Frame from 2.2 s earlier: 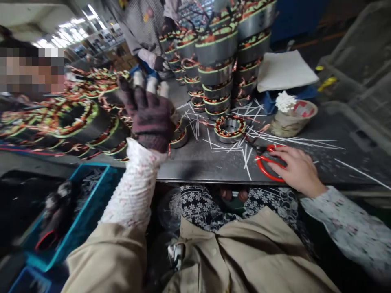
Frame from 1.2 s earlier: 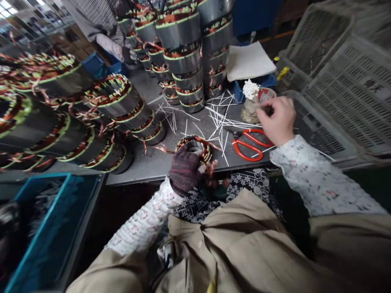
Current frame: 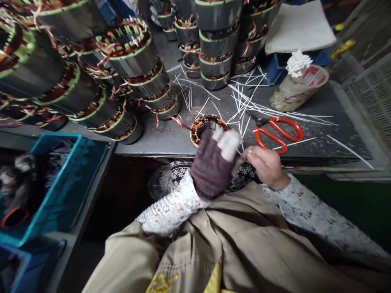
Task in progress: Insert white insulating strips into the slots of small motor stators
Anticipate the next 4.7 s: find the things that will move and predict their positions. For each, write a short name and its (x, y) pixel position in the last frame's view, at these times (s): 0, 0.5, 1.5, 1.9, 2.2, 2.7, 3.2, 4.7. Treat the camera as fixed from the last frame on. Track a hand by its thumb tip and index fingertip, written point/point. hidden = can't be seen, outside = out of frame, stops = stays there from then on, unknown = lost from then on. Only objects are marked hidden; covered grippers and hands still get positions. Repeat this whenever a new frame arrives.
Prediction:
small copper-wound stator: (209, 133) (215, 135) (218, 134) stops
white insulating strip: (242, 152) (240, 136) (236, 144) (233, 147) (235, 148) (239, 152) (234, 148) (248, 150)
left hand: (238, 166)/(242, 146) (230, 149)/(224, 132) (228, 146)/(227, 126) (228, 145)/(235, 141) (230, 147)/(234, 142) (230, 146)/(234, 142) (229, 148)/(236, 141) (231, 148)/(227, 122)
right hand: (247, 154)/(243, 165) (240, 137)/(231, 140) (234, 145)/(232, 152) (234, 147)/(235, 157) (237, 148)/(238, 155) (240, 155)/(234, 159) (235, 147)/(237, 156) (258, 147)/(265, 165)

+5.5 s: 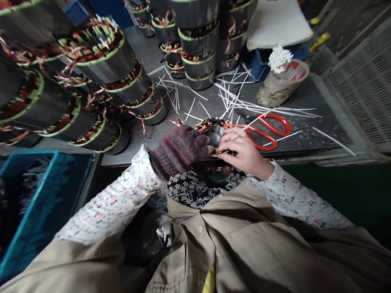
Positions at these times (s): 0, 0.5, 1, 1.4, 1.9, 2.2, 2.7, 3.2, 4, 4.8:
white insulating strip: (244, 129) (236, 125) (232, 106) (233, 107) (231, 106) (235, 103) hidden hidden hidden hidden
white insulating strip: hidden (283, 71) (237, 154) (229, 149) (228, 149) (239, 149) (229, 121) (233, 109) (213, 93) (208, 91)
white insulating strip: hidden hidden hidden hidden hidden hidden hidden hidden (294, 70) (238, 158)
right hand: (219, 152)/(220, 153) (281, 71)/(277, 76) (253, 174)/(248, 179) (231, 151)/(229, 158) (224, 148)/(229, 155) (239, 152)/(242, 166) (236, 110)/(237, 127) (226, 153)/(216, 150) (283, 74)/(278, 76) (256, 171)/(249, 178)

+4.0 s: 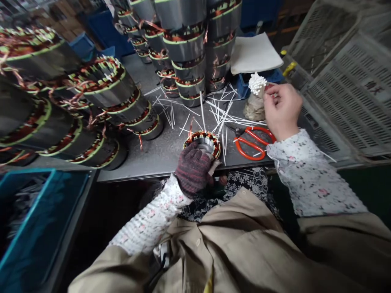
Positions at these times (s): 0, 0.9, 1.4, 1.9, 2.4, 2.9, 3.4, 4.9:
small copper-wound stator: (202, 148) (199, 148) (199, 148) (197, 149) (196, 149) (204, 151) (201, 154) (157, 153)
red-handled scissors: (251, 141) (251, 141) (251, 141) (251, 141) (251, 141) (251, 141) (252, 145) (237, 137)
white insulating strip: (202, 112) (197, 111) (200, 110) (200, 111) (199, 111) (210, 112) (210, 116) hidden
white insulating strip: (269, 91) (228, 169) (219, 158) (218, 160) (219, 165) (225, 138) (229, 129) hidden
left hand: (218, 160)/(211, 158) (216, 160)/(213, 142) (209, 157)/(212, 144) (211, 160)/(218, 156) (214, 163)/(210, 160) (217, 166)/(212, 163) (217, 172)/(210, 157) (161, 143)/(174, 148)
right hand: (260, 95)/(257, 96) (245, 181)/(239, 187) (218, 158)/(218, 164) (215, 159)/(221, 166) (232, 168)/(233, 181) (219, 139)/(228, 147) (246, 145)/(240, 133) (236, 138)/(234, 125)

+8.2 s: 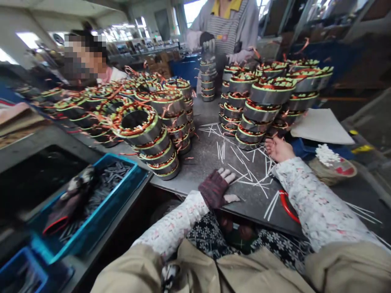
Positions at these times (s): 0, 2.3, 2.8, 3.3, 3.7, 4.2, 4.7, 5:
small copper-wound stator: (312, 79) hidden hidden (226, 182) (252, 192) (249, 192) (250, 195) (253, 195)
white insulating strip: hidden hidden hidden hidden hidden (343, 164) (306, 182) (282, 193)
tall stack of stators: (294, 112) hidden (278, 142) stops
right hand: (271, 132)/(269, 140) (269, 196)/(267, 190) (271, 200)/(267, 190) (274, 193)/(271, 188) (325, 172)/(324, 169) (338, 166)/(339, 166) unknown

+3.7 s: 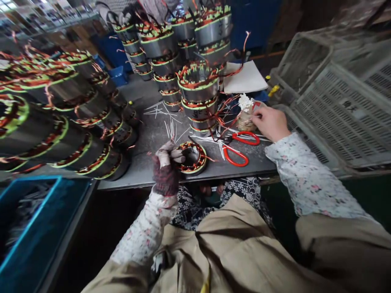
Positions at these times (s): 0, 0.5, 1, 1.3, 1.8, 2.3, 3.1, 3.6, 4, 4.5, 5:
small copper-wound stator: (190, 158) (188, 159) (191, 162) (192, 160) (192, 160) (192, 160) (191, 160) (191, 160) (191, 160) (195, 160) (201, 160)
white insulating strip: hidden (259, 107) (234, 132) (216, 149) (218, 178) (217, 178) (206, 167) (206, 169) (209, 170) (212, 163) (219, 145)
left hand: (163, 152)/(173, 145) (210, 191)/(207, 180) (206, 170)/(204, 165) (208, 172)/(200, 155) (207, 171)/(199, 151) (207, 171)/(200, 150) (204, 169)/(206, 163) (204, 170)/(207, 164) (203, 169)/(207, 164) (212, 172)/(201, 153) (196, 172)/(199, 168)
right hand: (251, 119)/(251, 117) (257, 110)/(257, 110) unknown

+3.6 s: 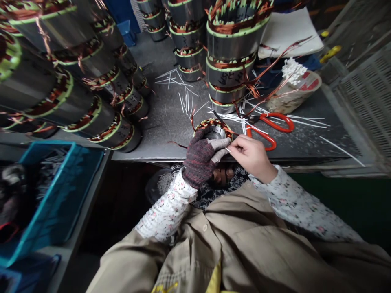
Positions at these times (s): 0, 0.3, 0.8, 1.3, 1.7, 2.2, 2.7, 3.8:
small copper-wound stator: (213, 137) (213, 137) (219, 136) (222, 138) (227, 136) (221, 138) stops
white insulating strip: (228, 149) (235, 150) (242, 140) (246, 122) (240, 117) (234, 106) (237, 107) (239, 104)
white insulating strip: hidden hidden hidden hidden hidden (297, 77) (312, 84) (235, 149)
left hand: (227, 149)/(231, 143) (225, 148)/(230, 142) (235, 152)/(228, 128) (216, 151)/(219, 147) (216, 155)/(227, 152) (228, 151)/(228, 148) (229, 152)/(227, 147) (230, 149)/(225, 124)
right hand: (229, 147)/(234, 155) (236, 149)/(248, 163) (260, 122)/(263, 139) (225, 154)/(224, 153) (292, 94)/(294, 94) (295, 84)/(291, 83) (298, 92)/(296, 97) (243, 154)/(240, 160)

